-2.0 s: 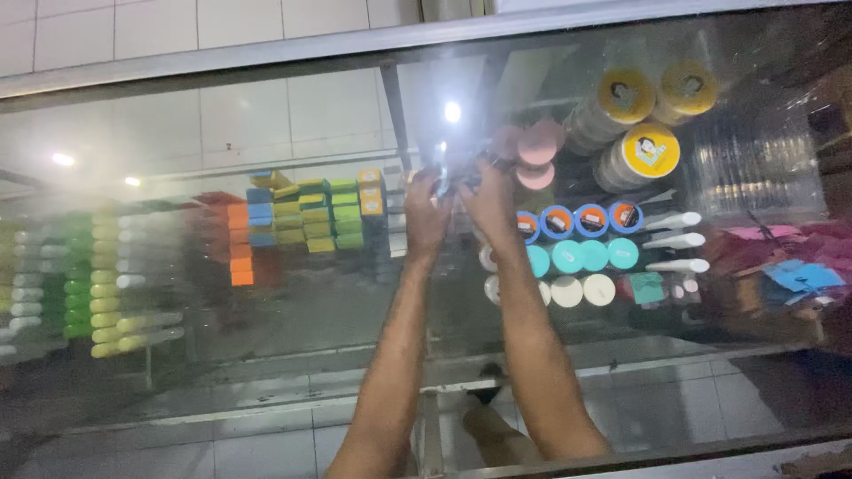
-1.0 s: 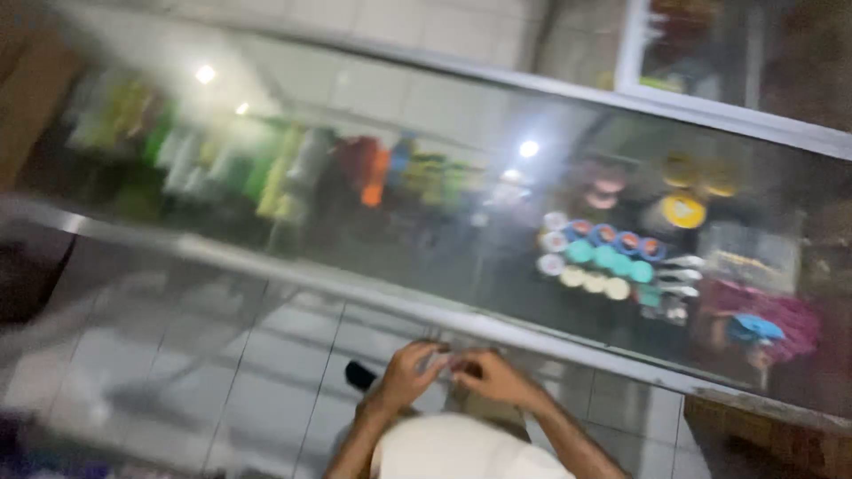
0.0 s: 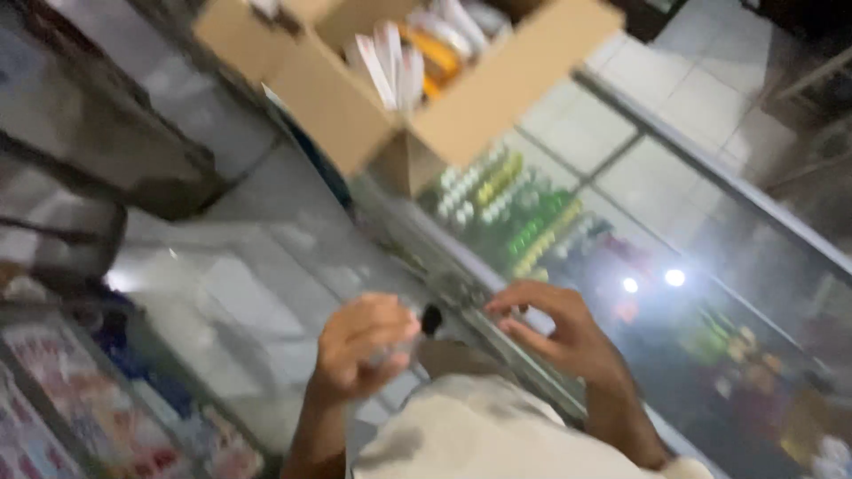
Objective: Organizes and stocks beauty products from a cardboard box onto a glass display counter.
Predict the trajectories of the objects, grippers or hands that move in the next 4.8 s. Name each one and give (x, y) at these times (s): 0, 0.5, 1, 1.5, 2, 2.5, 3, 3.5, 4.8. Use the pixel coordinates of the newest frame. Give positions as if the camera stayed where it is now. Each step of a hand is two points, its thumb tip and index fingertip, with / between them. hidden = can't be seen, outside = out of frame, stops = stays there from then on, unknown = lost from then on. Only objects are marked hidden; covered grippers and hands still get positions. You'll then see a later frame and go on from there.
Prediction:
white tube with pink stripe: hidden (477, 12) (477, 12) (478, 5) (483, 20) (485, 1) outside (447, 116) (580, 448)
left hand: (411, 357)/(416, 334) (368, 18)/outside outside (449, 12)/outside (443, 6)/outside outside outside (399, 182)/(441, 107) (577, 474)/(571, 457)
right hand: (500, 330)/(492, 311) (466, 25)/outside (494, 25)/(511, 4) (485, 12)/(494, 5) (485, 25)/(507, 29) (482, 15)/(496, 8) outside (435, 138)/(446, 106) outside

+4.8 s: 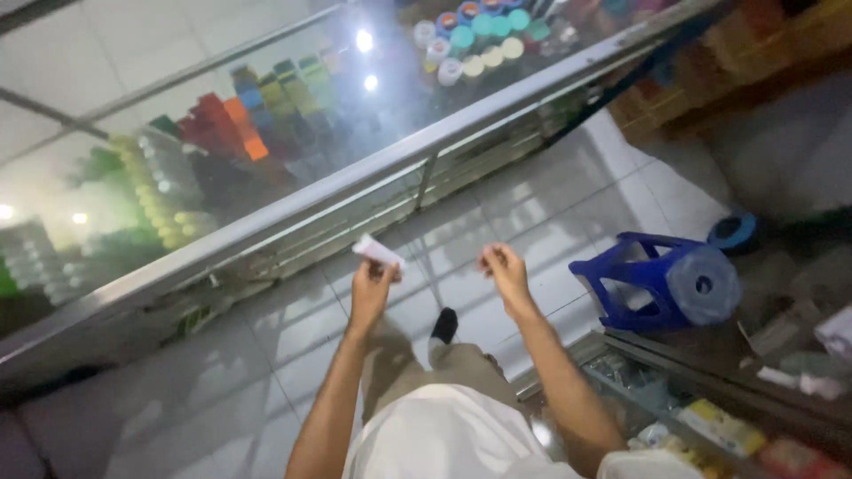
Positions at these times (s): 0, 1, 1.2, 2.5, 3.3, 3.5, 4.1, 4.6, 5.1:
white tube with pink stripe: (378, 251) (381, 24) (388, 15) (383, 26) (390, 17) (389, 17) (392, 18) hidden hidden
left hand: (395, 265)/(388, 261) (388, 32)/(378, 13) (394, 18)/(382, 5) (398, 24)/(385, 21) (398, 14)/(390, 10) (398, 13)/(390, 12) (400, 17)/(392, 13) (411, 86)/(395, 75) (436, 236)/(429, 229)
right hand: (486, 249)/(484, 252) (406, 67)/(410, 40) (404, 71)/(409, 37) (406, 25)/outside (407, 23)/(413, 12) (410, 23)/(415, 14) (407, 17)/(417, 10) (429, 48)/(431, 34) (493, 237)/(492, 234)

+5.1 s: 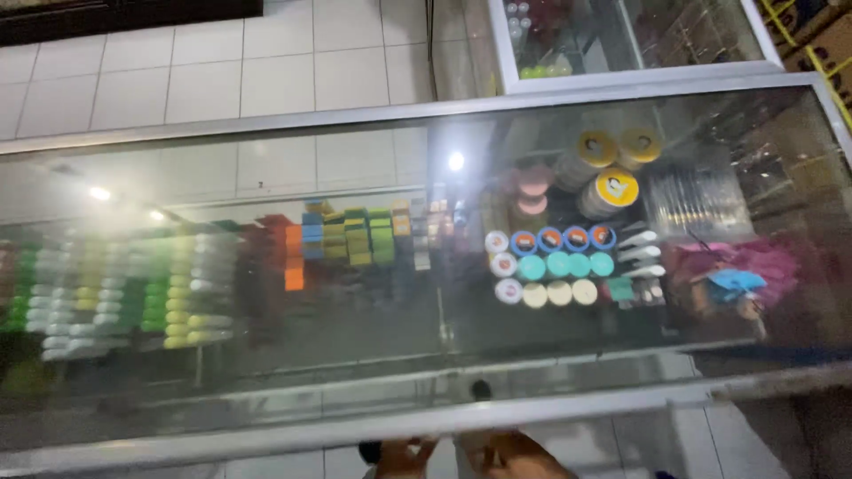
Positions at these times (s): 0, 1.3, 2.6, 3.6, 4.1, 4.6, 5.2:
white tube with pink stripe: hidden hidden outside outside outside outside (579, 367)
left hand: (434, 428)/(432, 411) outside outside outside outside outside (495, 359)/(500, 343)
right hand: (490, 467)/(490, 460) outside outside outside outside outside (569, 385)/(576, 364)

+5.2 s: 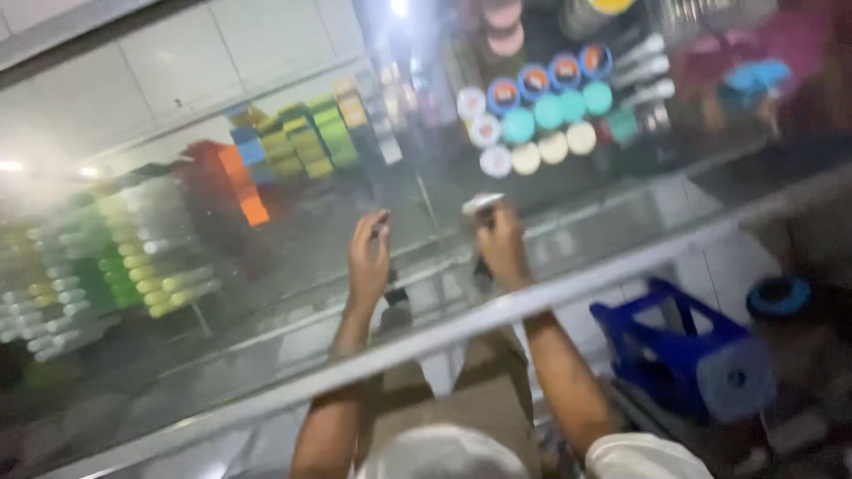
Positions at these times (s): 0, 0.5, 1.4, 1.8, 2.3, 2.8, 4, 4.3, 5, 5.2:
white tube with pink stripe: (483, 205) (403, 130) (412, 72) (414, 74) (411, 72) (419, 68) hidden hidden hidden hidden
left hand: (385, 228)/(387, 209) (362, 146)/(357, 127) (392, 133)/(389, 107) (400, 132)/(392, 105) (413, 139)/(394, 102) (411, 144)/(396, 102) (409, 358)/(410, 348) outside outside outside
right hand: (477, 227)/(479, 203) (396, 136)/(407, 116) (404, 99)/(408, 92) (408, 95)/(407, 85) (406, 94)/(406, 91) (405, 91)/(411, 90) (479, 324)/(488, 313) (405, 471)/(378, 441) outside outside

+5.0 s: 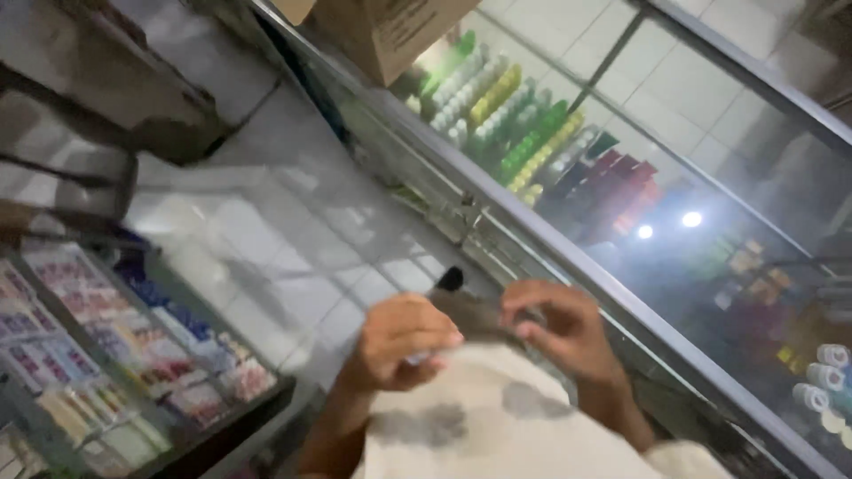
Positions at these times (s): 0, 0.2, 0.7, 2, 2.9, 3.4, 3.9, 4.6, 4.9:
white tube with pink stripe: hidden hidden outside outside (510, 320) (572, 445) (723, 414) outside outside
left hand: (444, 362)/(457, 343) (348, 273)/(365, 261) outside outside (430, 303)/(491, 296) (540, 450)/(557, 439) (699, 427)/(687, 409) outside outside
right hand: (512, 326)/(504, 308) (473, 214)/(464, 182) outside outside (489, 309)/(489, 319) outside outside (817, 433)/(838, 431) (817, 432)/(835, 430)

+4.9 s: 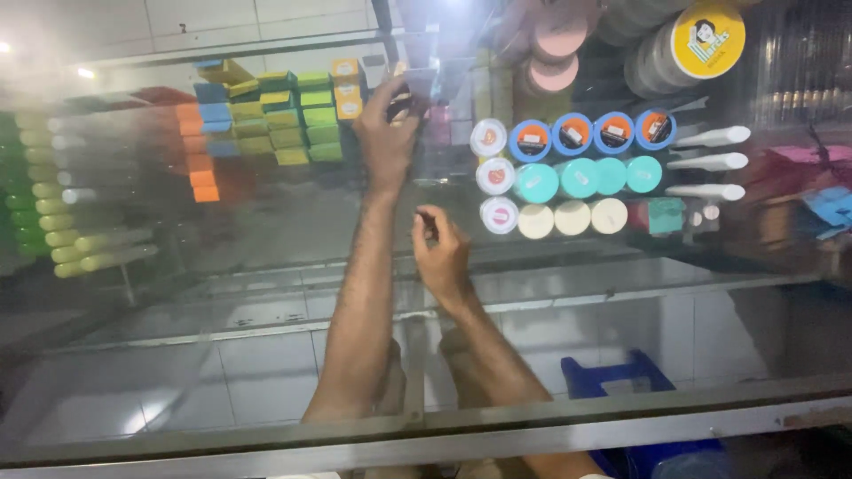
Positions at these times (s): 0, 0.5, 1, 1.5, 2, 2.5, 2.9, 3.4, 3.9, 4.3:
left hand: (423, 110)/(408, 77) (427, 107)/(407, 82) (432, 107)/(412, 83) (425, 168)/(406, 133) (421, 237)/(412, 213) (380, 417)/(382, 396) outside outside outside outside
right hand: (417, 222)/(419, 210) (419, 222)/(418, 213) (422, 227)/(424, 215) (427, 221)/(442, 186) (433, 246)/(436, 207) (433, 418)/(448, 392) outside outside outside outside

